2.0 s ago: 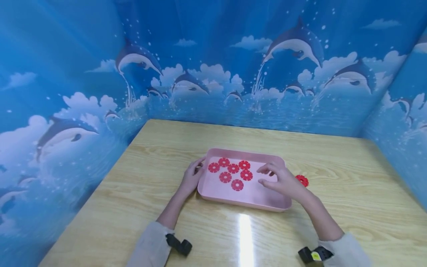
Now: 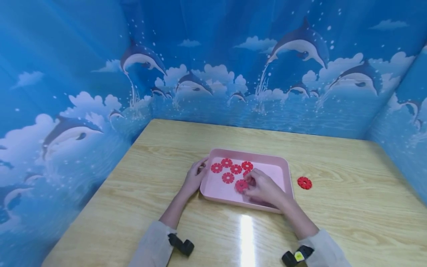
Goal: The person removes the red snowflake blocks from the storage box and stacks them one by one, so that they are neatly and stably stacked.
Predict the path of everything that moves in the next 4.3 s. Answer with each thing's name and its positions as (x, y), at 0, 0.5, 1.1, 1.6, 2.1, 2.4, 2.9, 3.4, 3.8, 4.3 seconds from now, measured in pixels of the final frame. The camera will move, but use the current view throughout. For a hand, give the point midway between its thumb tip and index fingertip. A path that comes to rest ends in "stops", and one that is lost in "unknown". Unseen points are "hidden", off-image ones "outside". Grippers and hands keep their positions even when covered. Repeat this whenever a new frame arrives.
red snowflake block: (242, 186) (256, 179) (289, 173) (307, 176) (307, 179) (306, 181) stops
right hand: (243, 187) (260, 181) (294, 176) (312, 178) (313, 181) (311, 183) stops

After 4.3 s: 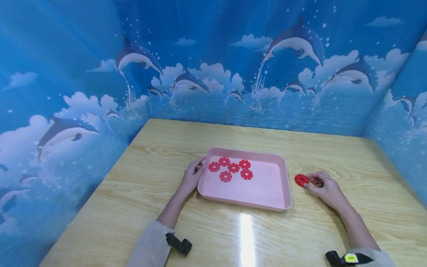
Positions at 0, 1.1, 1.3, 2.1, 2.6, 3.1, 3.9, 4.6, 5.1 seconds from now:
red snowflake block: (246, 174) (246, 174) (246, 174) (246, 174) (246, 174) (247, 175) (248, 176) (265, 172) (285, 170)
right hand: (306, 181) (306, 180) (306, 180) (283, 172) (251, 175) (249, 176) (251, 177) (269, 176) (290, 173)

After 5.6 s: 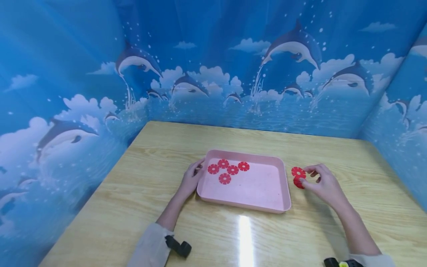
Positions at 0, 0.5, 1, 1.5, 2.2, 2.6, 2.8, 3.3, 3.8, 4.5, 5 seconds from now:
red snowflake block: (298, 173) (303, 176) (302, 179) stops
right hand: (303, 175) (307, 178) (307, 181) (306, 182) (306, 182) (306, 182) (305, 182) (305, 181) (305, 181) (306, 173) (275, 168)

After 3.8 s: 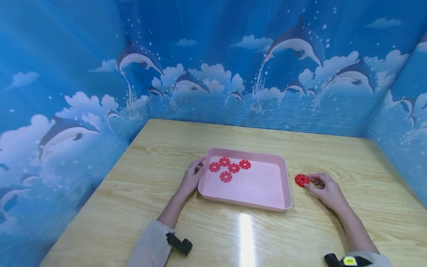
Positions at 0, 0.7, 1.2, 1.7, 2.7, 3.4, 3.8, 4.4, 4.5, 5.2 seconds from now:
right hand: (307, 180) (308, 172) (277, 167) (250, 166) (247, 166) (249, 166) (245, 166) (247, 166) stops

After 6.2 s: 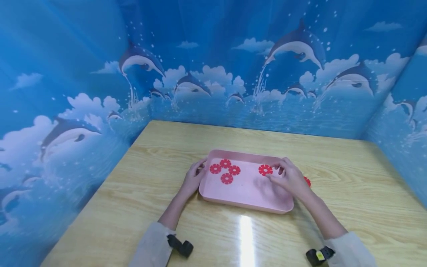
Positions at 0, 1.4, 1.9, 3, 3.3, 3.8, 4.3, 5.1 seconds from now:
red snowflake block: (266, 170) (302, 174) (307, 179) (303, 181) stops
right hand: (269, 173) (307, 176) (311, 180) stops

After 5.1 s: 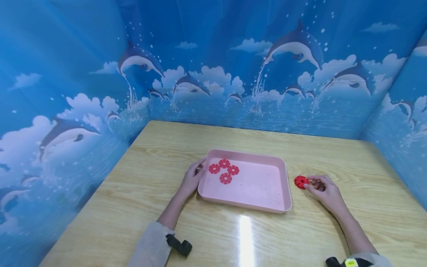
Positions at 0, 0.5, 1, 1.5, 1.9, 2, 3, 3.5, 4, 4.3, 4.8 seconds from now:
right hand: (308, 182) (312, 174) (283, 169) (244, 170) (230, 177) (229, 178) (227, 179) stops

